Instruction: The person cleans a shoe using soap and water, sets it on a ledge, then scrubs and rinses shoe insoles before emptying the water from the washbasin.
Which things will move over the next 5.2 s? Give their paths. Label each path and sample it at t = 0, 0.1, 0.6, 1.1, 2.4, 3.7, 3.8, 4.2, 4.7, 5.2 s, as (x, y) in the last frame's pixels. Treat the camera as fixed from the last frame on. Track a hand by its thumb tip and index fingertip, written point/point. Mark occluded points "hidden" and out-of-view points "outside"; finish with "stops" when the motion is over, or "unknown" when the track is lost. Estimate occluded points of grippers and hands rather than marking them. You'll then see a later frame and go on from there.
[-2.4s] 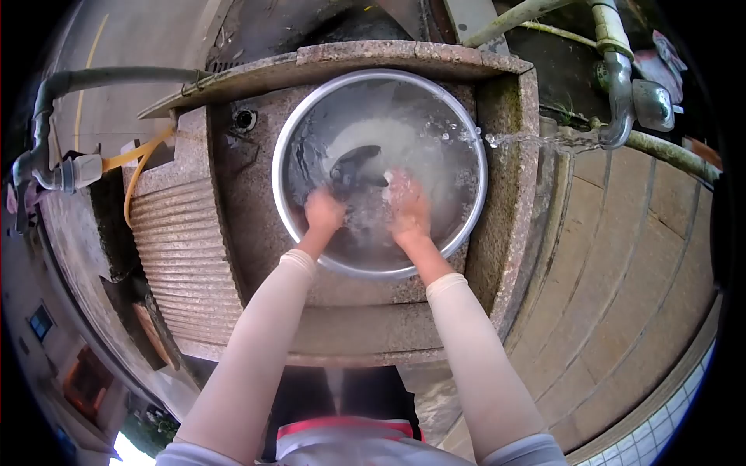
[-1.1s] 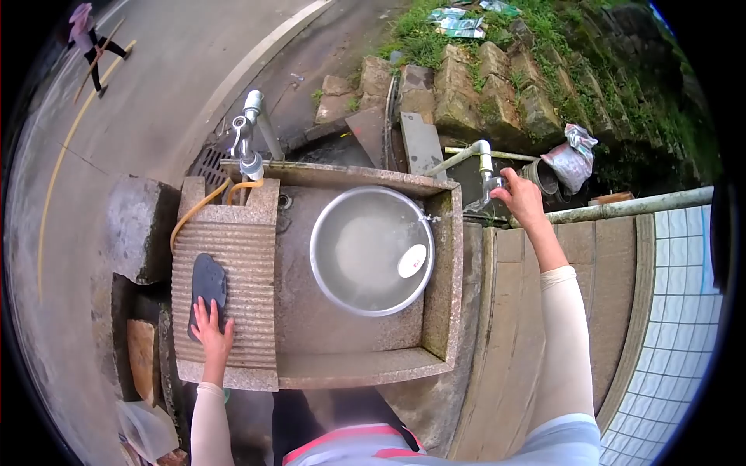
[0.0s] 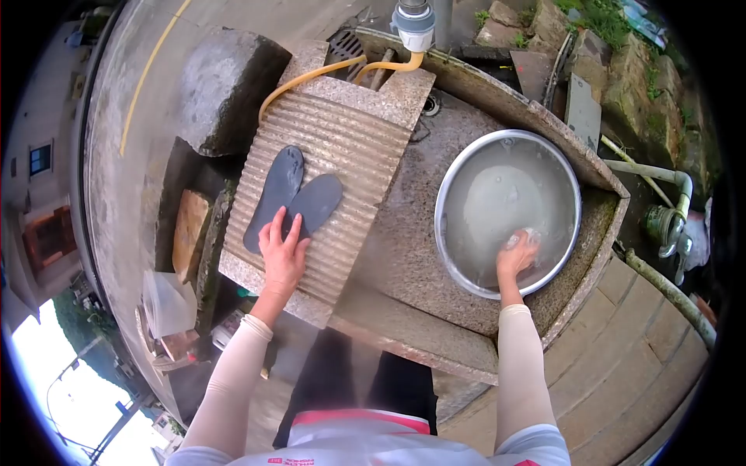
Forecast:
pair of dark grey insoles: (291, 200) (289, 202) (284, 196) (275, 206) (287, 212) (278, 213) (269, 180) (312, 194) (305, 221) (306, 214)
white oval scrubbing brush: (520, 241) (504, 229) (241, 219) (200, 256) (258, 122) (363, 279) (410, 271) (507, 251) (286, 198) (292, 193)
left hand: (304, 242)/(300, 217) (306, 244)/(298, 218) (278, 259)/(272, 241) (272, 263)/(267, 248) (273, 258)/(269, 243) (297, 175)/(296, 154) (256, 151)/(250, 129) (281, 224)/(270, 223) (281, 242)/(278, 238) (283, 238)/(276, 237)
right hand: (508, 242)/(522, 228) (494, 236)/(516, 217) (269, 232)/(255, 207) (264, 234)/(240, 214) (276, 144)/(265, 121) (376, 270)/(396, 245) (418, 262)/(446, 239) (494, 243)/(510, 227) (292, 219)/(278, 194) (315, 208)/(302, 179)

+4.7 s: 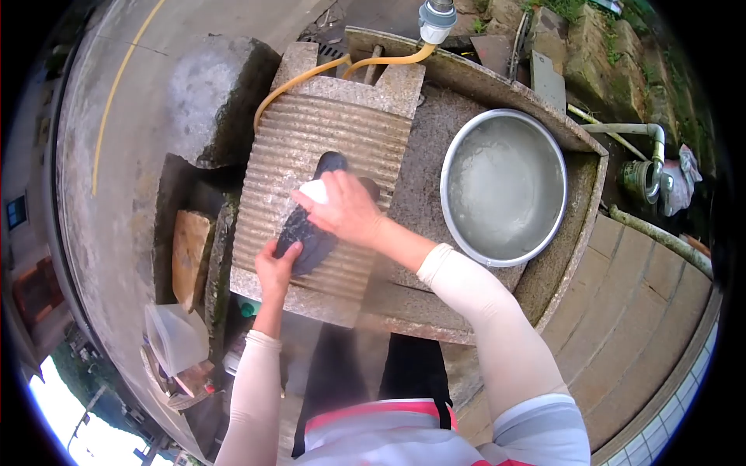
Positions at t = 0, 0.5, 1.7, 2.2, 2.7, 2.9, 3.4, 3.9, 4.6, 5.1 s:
pair of dark grey insoles: (317, 221) (319, 214) (326, 209) (281, 247) (213, 344) (187, 381) (223, 401) (247, 382) (236, 437) (244, 454)
white oval scrubbing brush: (314, 193) (336, 184) (358, 136) (424, 282) (439, 265) (413, 296) (419, 275) (407, 287) hidden hidden
left hand: (297, 246)/(291, 244) (300, 242)/(291, 242) (302, 243)/(291, 238) (270, 265)/(264, 254) (206, 359)/(206, 347) (186, 394)/(188, 382) (233, 418)/(230, 411) (260, 410)/(254, 394) (238, 442)/(237, 432) (252, 459)/(251, 449)
right hand: (313, 218)/(297, 194) (336, 203)/(322, 174) (354, 163)/(342, 135) (407, 268)/(419, 246) (428, 246)/(436, 240) (399, 279)/(403, 273) (395, 282)/(406, 253) (382, 302)/(391, 264) unknown

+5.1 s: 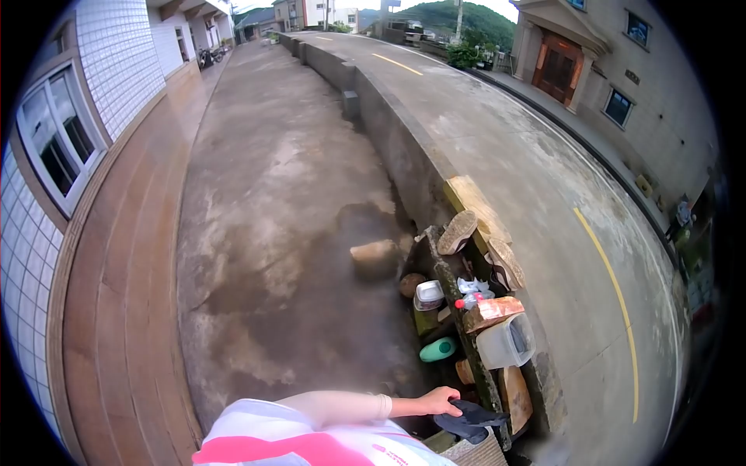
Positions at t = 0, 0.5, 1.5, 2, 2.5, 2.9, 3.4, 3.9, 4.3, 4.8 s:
pair of dark grey insoles: (470, 419) (464, 419) (464, 435) (472, 456) outside outside outside outside outside outside
left hand: (460, 414)/(456, 405) (452, 413)/(449, 403) (453, 431)/(451, 420) (460, 449)/(457, 444) outside/(457, 463) outside (448, 465)/(451, 460) outside outside outside

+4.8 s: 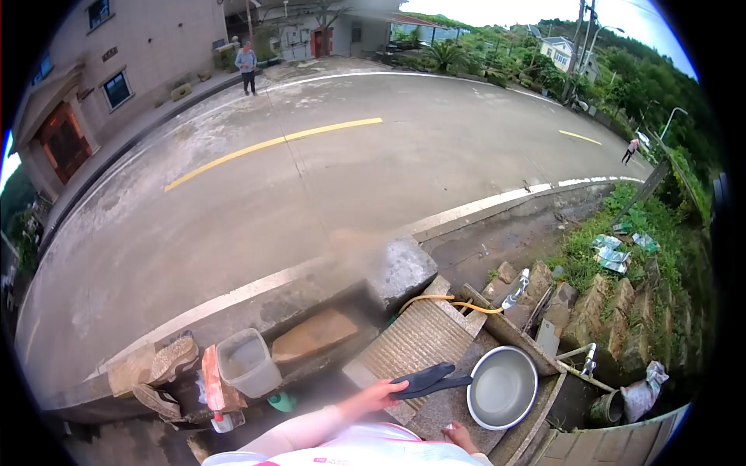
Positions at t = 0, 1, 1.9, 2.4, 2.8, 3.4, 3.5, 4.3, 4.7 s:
pair of dark grey insoles: (428, 381) (470, 380) (445, 318) (426, 340) (428, 340) (420, 339) (420, 341) (413, 345) (414, 349)
white oval scrubbing brush: (448, 431) (453, 433) (461, 436) (482, 413) (479, 412) (419, 356) (414, 363) (414, 371) (416, 376)
left hand: (407, 382)/(410, 384) (453, 383)/(456, 386) (427, 339)/(442, 325) (412, 368)/(419, 354) (414, 360)/(421, 351) (402, 359)/(402, 343) (402, 360)/(401, 344) (392, 357)/(397, 338) (393, 361)/(400, 345)
right hand: (441, 430)/(452, 424) (462, 418)/(463, 420) (461, 424)/(467, 422) (479, 404)/(492, 400) (475, 407)/(486, 399) (419, 365)/(419, 346) (415, 372)/(412, 352) (415, 381)/(412, 362) (419, 383)/(414, 367)

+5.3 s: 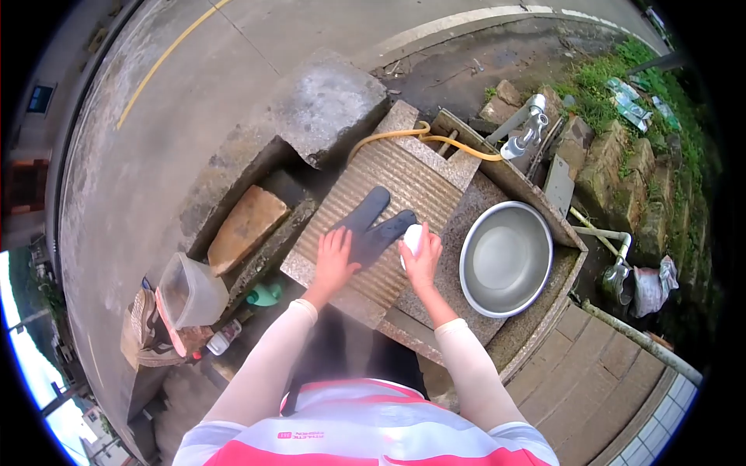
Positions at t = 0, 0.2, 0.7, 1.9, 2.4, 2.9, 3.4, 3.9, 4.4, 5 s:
pair of dark grey insoles: (371, 227) (377, 215) (360, 238) (373, 242) (375, 238) (376, 226) (371, 232) (379, 229) (376, 236) (381, 236)
white oval scrubbing brush: (410, 243) (362, 229) (366, 198) (412, 271) (390, 292) (408, 253) (402, 203) (332, 227) (484, 279) (507, 284)
left hand: (358, 266)/(349, 232) (355, 266)/(348, 237) (355, 266)/(346, 237) (337, 256)/(326, 235) (343, 212)/(349, 202) (381, 268)/(366, 239) (374, 279)/(373, 257) stops
right hand: (397, 247)/(417, 222) (355, 244)/(352, 223) (359, 212)/(352, 191) (403, 267)/(402, 243) (376, 280)/(382, 258) (400, 255)/(419, 235) (405, 211)/(407, 187) (340, 231)/(327, 211) (479, 263)/(496, 255) (497, 276)/(511, 275)

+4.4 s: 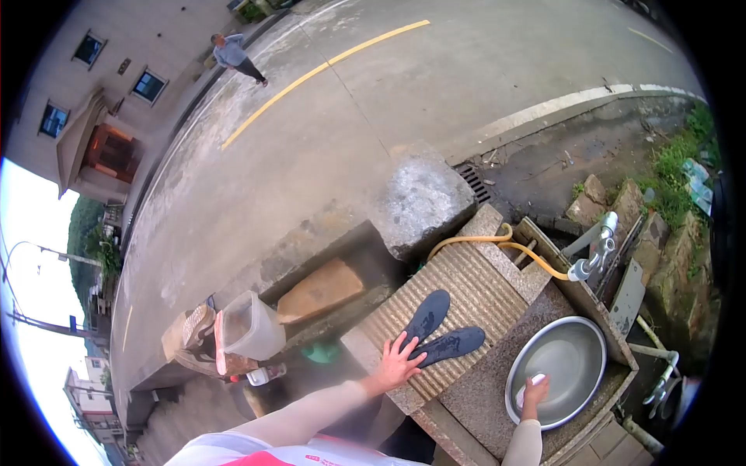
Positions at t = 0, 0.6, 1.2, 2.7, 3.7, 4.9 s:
pair of dark grey insoles: (436, 333) (441, 334) (438, 336) (497, 376) (553, 370) (529, 366)
white oval scrubbing brush: (529, 390) (550, 398) (543, 391) (403, 346) stops
left hand: (419, 372)/(425, 354) (419, 371)/(428, 357) (419, 368)/(423, 347) (455, 401)/(463, 367) (532, 373)/(536, 365) (531, 372)/(528, 366)
right hand: (529, 374)/(548, 368) (543, 388)/(557, 389) (536, 393)/(547, 376) (481, 394)/(475, 382) (542, 387)/(555, 384) (538, 411)/(540, 410)

